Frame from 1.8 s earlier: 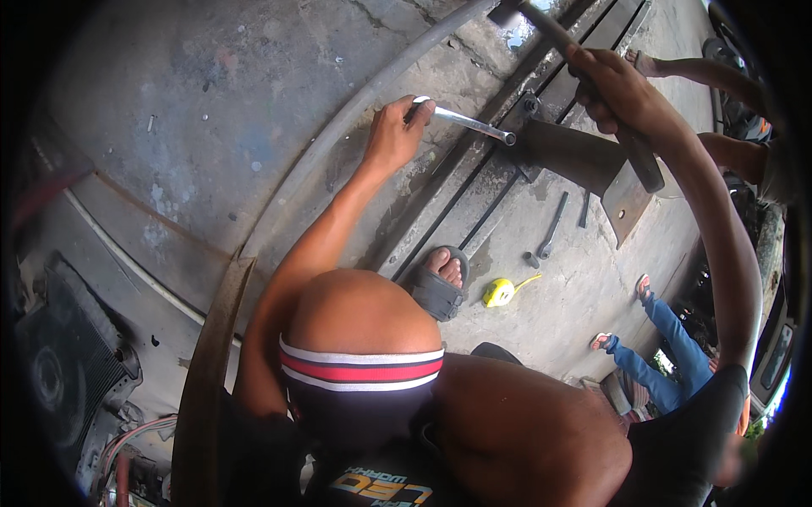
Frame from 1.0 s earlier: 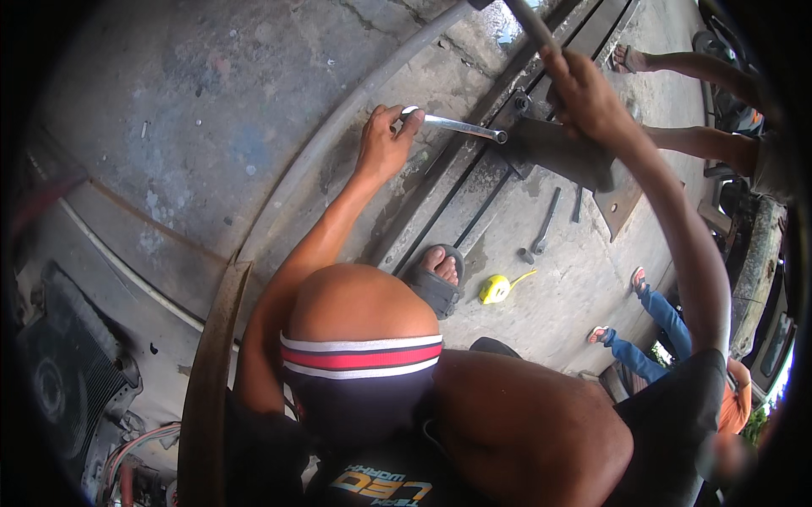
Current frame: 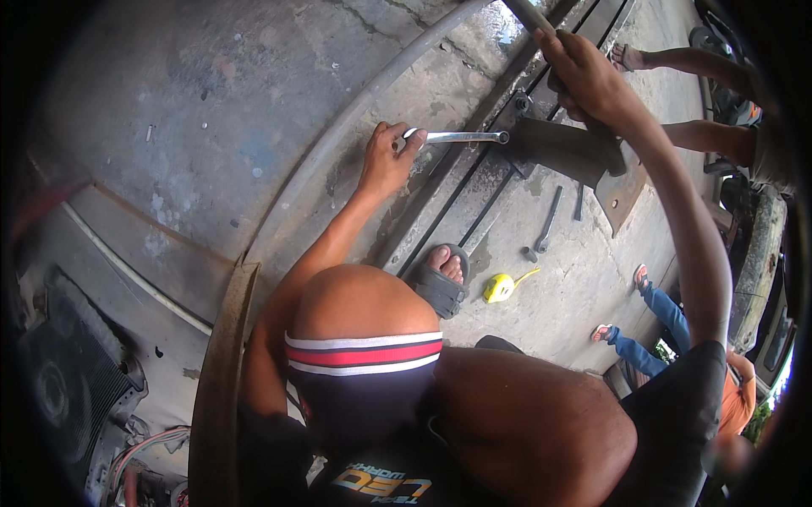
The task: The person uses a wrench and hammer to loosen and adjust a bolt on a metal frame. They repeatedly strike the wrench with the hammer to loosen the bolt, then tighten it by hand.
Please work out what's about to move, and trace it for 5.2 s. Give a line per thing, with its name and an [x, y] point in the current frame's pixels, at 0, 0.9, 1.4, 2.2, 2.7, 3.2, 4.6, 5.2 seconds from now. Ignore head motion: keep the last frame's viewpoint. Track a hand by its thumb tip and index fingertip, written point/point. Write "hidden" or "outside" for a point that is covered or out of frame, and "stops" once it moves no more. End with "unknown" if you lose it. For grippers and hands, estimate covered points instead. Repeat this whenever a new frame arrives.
silver combination wrench: [457, 137] [456, 153] [450, 155] [462, 156] [460, 160] [458, 128] [474, 116] [470, 120]
wooden-handled ball-peen hammer: [553, 48] [507, 155] [495, 91] [494, 170] [534, 108] [531, 107] [579, 92] [596, 80]
left hand: [424, 140]/[409, 140] [423, 155]/[410, 163] [403, 189]/[395, 199] [417, 181]/[413, 178] [434, 182]/[433, 183] [428, 118]/[423, 115] [444, 82]/[435, 85] [436, 87]/[429, 83]
right hand: [524, 64]/[539, 85] [499, 160]/[518, 161] [498, 104]/[509, 103] [488, 183]/[509, 183] [531, 117]/[544, 142] [530, 107]/[543, 143] [571, 88]/[574, 112] [591, 67]/[595, 98]

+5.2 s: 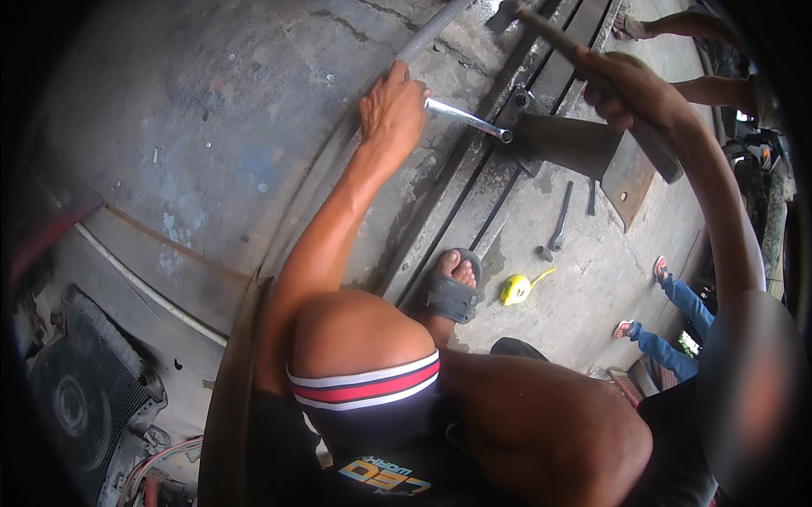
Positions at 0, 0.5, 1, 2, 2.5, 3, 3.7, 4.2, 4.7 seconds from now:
silver combination wrench: [463, 118] [453, 122] [430, 128] [466, 157] [452, 152] [445, 168] [460, 153] [453, 135] [461, 111]
wooden-handled ball-peen hammer: [584, 61] [542, 59] [506, 106] [532, 151] [506, 56] [486, 174] [530, 112] stops
left hand: [424, 88]/[417, 86] [414, 106]/[409, 104] [391, 125]/[388, 118] [426, 159]/[424, 156] [413, 169]/[410, 168] [425, 187]/[418, 189] [429, 169]/[424, 173] [419, 134]/[416, 130] [428, 81]/[418, 75]
right hand: [576, 48]/[586, 81] [530, 54]/[539, 82] [500, 110]/[524, 128] [518, 147]/[541, 161] [503, 104]/[516, 99] [517, 195]/[516, 177] [535, 123]/[537, 149] [531, 124]/[531, 151] [534, 131]/[530, 155]

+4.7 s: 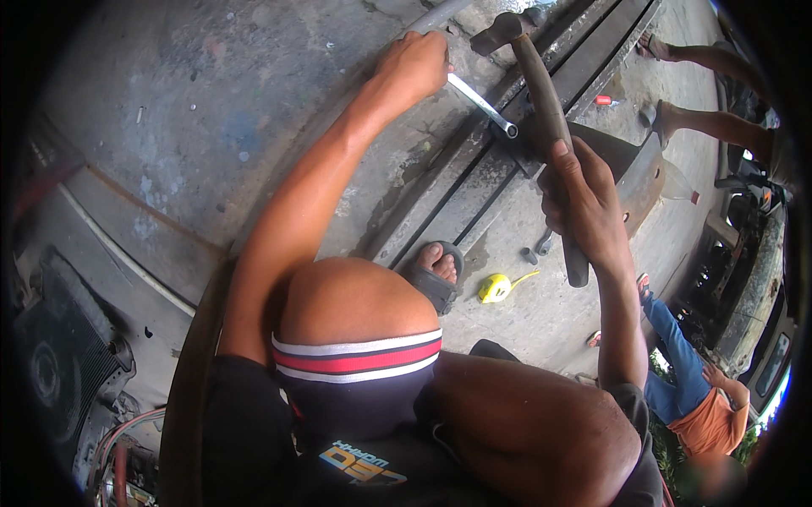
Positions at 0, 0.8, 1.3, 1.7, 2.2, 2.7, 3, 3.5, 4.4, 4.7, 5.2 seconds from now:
silver combination wrench: [478, 101] [466, 96] [473, 100] [489, 112] [455, 108] [487, 123] [460, 124] [449, 130] [473, 148] [446, 145] [485, 173]
wooden-handled ball-peen hammer: [553, 124] [627, 88] [629, 39] [628, 46] [537, 99] [622, 77] [568, 70] [507, 137] [543, 97] [519, 66] [528, 184]
left hand: [448, 64]/[439, 57] [440, 57]/[431, 56] [450, 64]/[444, 61] [444, 72]/[436, 69] [423, 87]/[420, 81] [437, 100]/[434, 95] [418, 104]/[416, 100] [427, 127]/[425, 123] [418, 162]/[413, 161] [414, 172]/[411, 171] [436, 186]/[429, 191]
right hand: [559, 139]/[547, 163] [629, 75]/[613, 97] [620, 45]/[612, 77] [595, 43]/[598, 78] [538, 86]/[560, 118] [592, 64]/[595, 104] [550, 65]/[571, 101] [538, 121]/[559, 141] [525, 130]/[534, 125] [523, 123]/[533, 122] [517, 178]/[542, 184]

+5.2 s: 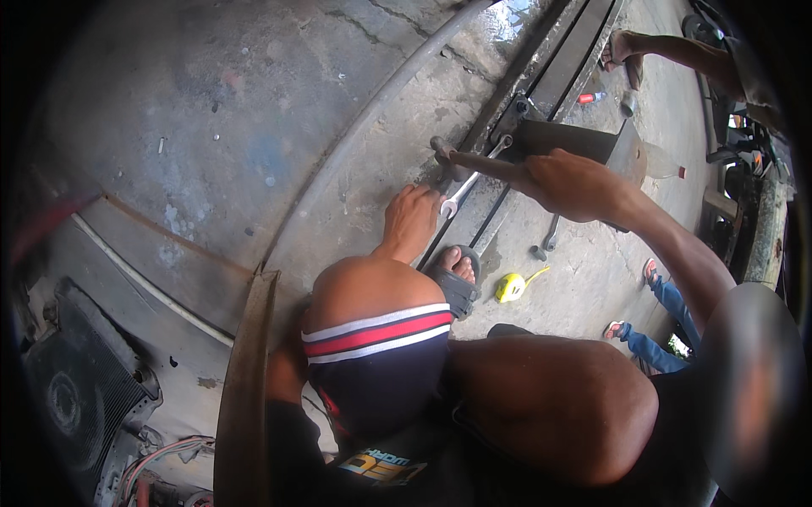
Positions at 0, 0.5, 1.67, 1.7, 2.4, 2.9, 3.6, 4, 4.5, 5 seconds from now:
silver combination wrench: [476, 175] [474, 180] [484, 179] [484, 181] [482, 174] [474, 193] [466, 172] [468, 173] [450, 145] [443, 113]
wooden-handled ball-peen hammer: [515, 175] [503, 161] [526, 217] [519, 227] [490, 202] [505, 231] [497, 267] [495, 282] [481, 285] [480, 284]
left hand: [435, 193]/[428, 199] [439, 209]/[434, 212] [467, 233]/[461, 231] [468, 231]/[463, 229] [479, 232]/[472, 225] [478, 218]/[479, 220] [464, 199]/[459, 199] [472, 196]/[464, 197] [441, 161]/[429, 168] [430, 104]/[406, 109]
right hand: [505, 171]/[526, 173] [504, 176]/[524, 173] [515, 226]/[533, 215] [515, 227]/[533, 218] [505, 224]/[525, 213] [508, 254]/[516, 263] [488, 293]/[481, 303] [482, 306]/[472, 316] [469, 311]/[460, 316] [469, 310]/[459, 313]

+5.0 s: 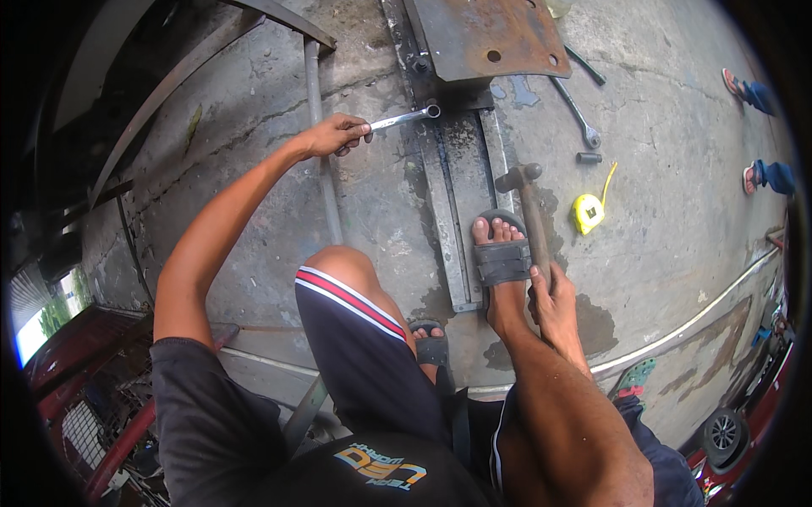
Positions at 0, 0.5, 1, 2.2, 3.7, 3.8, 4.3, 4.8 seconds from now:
silver combination wrench: [392, 122] [392, 101] [391, 106] [397, 104] [395, 113] [399, 113] [392, 112] [390, 115]
wooden-handled ball-peen hammer: [535, 236] [529, 236] [528, 235] [354, 32] [394, 70] [398, 47] [431, 155] [434, 194]
left hand: [373, 128]/[365, 145] [373, 100]/[352, 113] [379, 114]/[354, 116] [359, 110]/[358, 106] [354, 124]/[352, 121] stops
right hand: [533, 269]/[533, 276] [527, 270]/[529, 277] [527, 268]/[531, 275] [354, 48]/[387, 47] [372, 55]/[390, 57] [373, 47]/[391, 48] [407, 129]/[426, 118] [432, 211]/[423, 199]

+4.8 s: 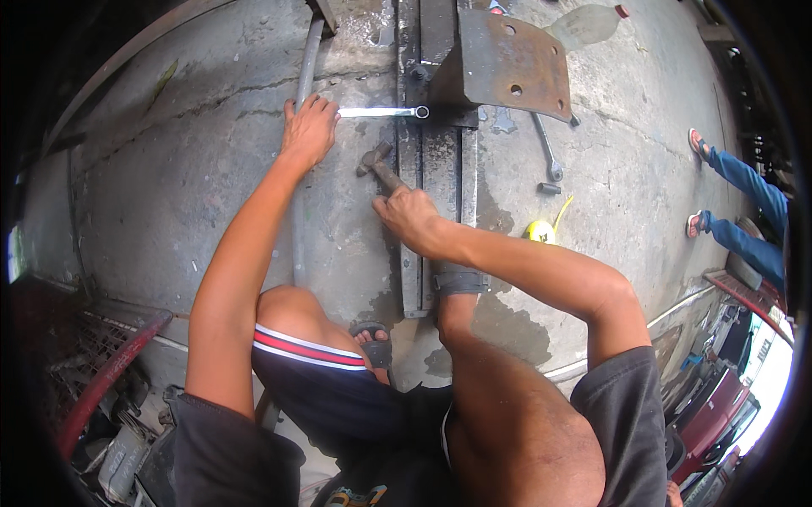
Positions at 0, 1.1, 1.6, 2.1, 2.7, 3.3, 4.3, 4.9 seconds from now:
silver combination wrench: [374, 113] [354, 111] [360, 110] [384, 111] [436, 160] [518, 181] [537, 182] [537, 182]
wooden-handled ball-peen hammer: [406, 200] [573, 194] [574, 182] stops
black socket breaker bar: [574, 120] [574, 120] [567, 69] [573, 102] [580, 173] [657, 179] [565, 161] [543, 202]
dark metal socket: [548, 189] [548, 189] [548, 189] [548, 189] [548, 189] [548, 189] [536, 179] [533, 211]
left hand: [336, 115]/[333, 107] [337, 113]/[334, 105] [339, 105]/[329, 104] [371, 108]/[348, 102] [429, 154]/[411, 145] [503, 204]/[503, 182] [518, 170]/[490, 203] [512, 185]/[478, 225]
right hand: [399, 216]/[391, 203] [581, 211]/[582, 196] [561, 118]/[571, 112] [557, 119]/[559, 125] [560, 205]/[557, 206] [582, 189]/[589, 185] [527, 184]/[533, 175] [531, 215]/[506, 198]

